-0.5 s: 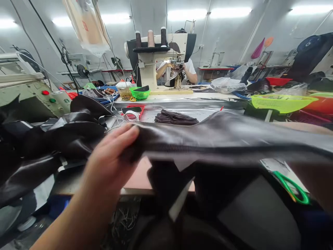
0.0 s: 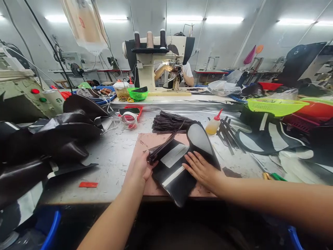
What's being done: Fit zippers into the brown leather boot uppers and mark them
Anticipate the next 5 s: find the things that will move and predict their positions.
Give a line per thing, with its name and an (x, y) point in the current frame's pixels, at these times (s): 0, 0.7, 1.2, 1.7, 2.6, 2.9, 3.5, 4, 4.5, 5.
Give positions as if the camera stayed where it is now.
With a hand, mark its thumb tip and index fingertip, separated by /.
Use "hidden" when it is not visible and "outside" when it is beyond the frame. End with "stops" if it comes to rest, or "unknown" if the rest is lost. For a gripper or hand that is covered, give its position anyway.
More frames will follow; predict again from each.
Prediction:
brown leather boot upper: (182, 163) (181, 180) (182, 175) (188, 180) (182, 180) (181, 180) (182, 182) (183, 181) (184, 182) (181, 180)
left hand: (149, 151)/(150, 149) (155, 163)/(158, 161) (160, 163)/(160, 166) (160, 177)/(154, 179) (155, 197)/(153, 209) (160, 196)/(162, 203) (163, 192)/(163, 196) (159, 198)/(158, 206) (159, 201)/(162, 204) (162, 202)/(164, 196)
right hand: (194, 176)/(179, 170) (209, 197)/(192, 191) (183, 179)/(180, 180) (172, 188)/(175, 187) (172, 188)/(178, 189) (173, 187)/(179, 190) (172, 185)/(178, 189) (171, 188)/(178, 189) (170, 188)/(176, 186) (171, 177)/(176, 179)

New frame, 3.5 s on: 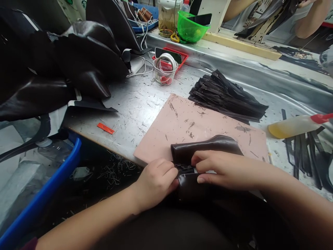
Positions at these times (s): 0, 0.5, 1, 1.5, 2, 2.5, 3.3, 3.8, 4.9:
brown leather boot upper: (211, 181) (211, 179) (211, 180) (210, 177) (208, 176) (208, 173) (211, 170) (213, 170) (249, 228)
left hand: (179, 176)/(176, 178) (171, 179)/(166, 184) (171, 182)/(172, 185) (174, 186)/(179, 180) (177, 179)/(183, 172) (177, 188)/(187, 174) (184, 186)/(188, 176) (196, 192)/(194, 181) (223, 228)/(212, 191)
right hand: (196, 178)/(198, 182) (191, 177)/(198, 181) (188, 174)/(196, 175) (196, 164)/(201, 170) (194, 166)/(199, 167) (194, 164)/(202, 165) (208, 163)/(212, 167) (206, 162)/(211, 166) (252, 227)/(248, 229)

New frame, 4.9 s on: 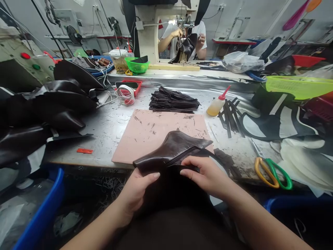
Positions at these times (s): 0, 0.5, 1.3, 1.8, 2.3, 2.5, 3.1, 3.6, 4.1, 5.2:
brown leather boot upper: (180, 170) (180, 182) (177, 187) (175, 185) (175, 185) (177, 185) (176, 188) (177, 185) (177, 185) (178, 180)
left hand: (161, 173)/(160, 160) (145, 187)/(160, 173) (147, 172)/(164, 173) (146, 172)/(163, 173) (156, 188)/(160, 175) (157, 189)/(160, 175) (147, 172)/(161, 171) (153, 182)/(162, 173) (156, 185)/(163, 175) (154, 176)/(157, 167)
right hand: (182, 169)/(182, 172) (183, 178)/(182, 182) (180, 179)/(181, 182) (180, 182)/(179, 182) (180, 183)/(179, 185) (181, 183)/(180, 186) (180, 185)/(179, 188) (180, 183)/(179, 186) (180, 182)/(180, 185) (204, 208)/(197, 180)

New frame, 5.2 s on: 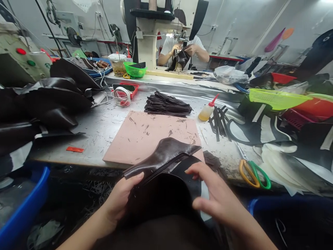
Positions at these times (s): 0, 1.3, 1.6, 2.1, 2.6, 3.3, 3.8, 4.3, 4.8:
brown leather boot upper: (166, 177) (168, 156) (166, 154) (165, 156) (162, 154) (163, 155) (169, 155) stops
left hand: (145, 173)/(148, 166) (144, 148)/(144, 147) (146, 163)/(149, 154) (150, 173)/(157, 163) (147, 170)/(155, 166) (155, 166)/(158, 164) (159, 171)/(168, 162) (162, 173)/(169, 163) (167, 171)/(175, 162)
right hand: (188, 200)/(185, 177) (171, 148)/(173, 152) (168, 147)/(172, 152) (169, 153)/(172, 156) (167, 151)/(170, 156) (169, 150)/(173, 154) unknown

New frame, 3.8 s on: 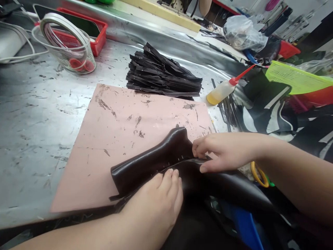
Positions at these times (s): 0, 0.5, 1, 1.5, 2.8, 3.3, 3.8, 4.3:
brown leather boot upper: (182, 170) (184, 167) (182, 167) (182, 162) outside outside outside outside
left hand: (172, 206)/(182, 185) (178, 207)/(183, 185) (182, 198)/(189, 179) (184, 197)/(183, 178) (272, 210)/(234, 200) (234, 196)/(213, 194) outside/(271, 243) outside

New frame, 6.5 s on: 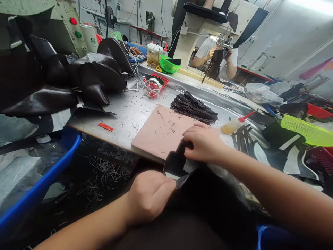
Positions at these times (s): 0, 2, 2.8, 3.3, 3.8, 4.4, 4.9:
brown leather boot upper: (200, 181) (208, 185) (198, 187) (225, 162) (198, 166) (201, 165) (201, 161)
right hand: (186, 153)/(188, 154) (205, 167)/(204, 149) (198, 196)/(196, 202) (224, 180)/(218, 187) (186, 162)/(189, 163) (192, 166)/(193, 170) (187, 170)/(195, 173)

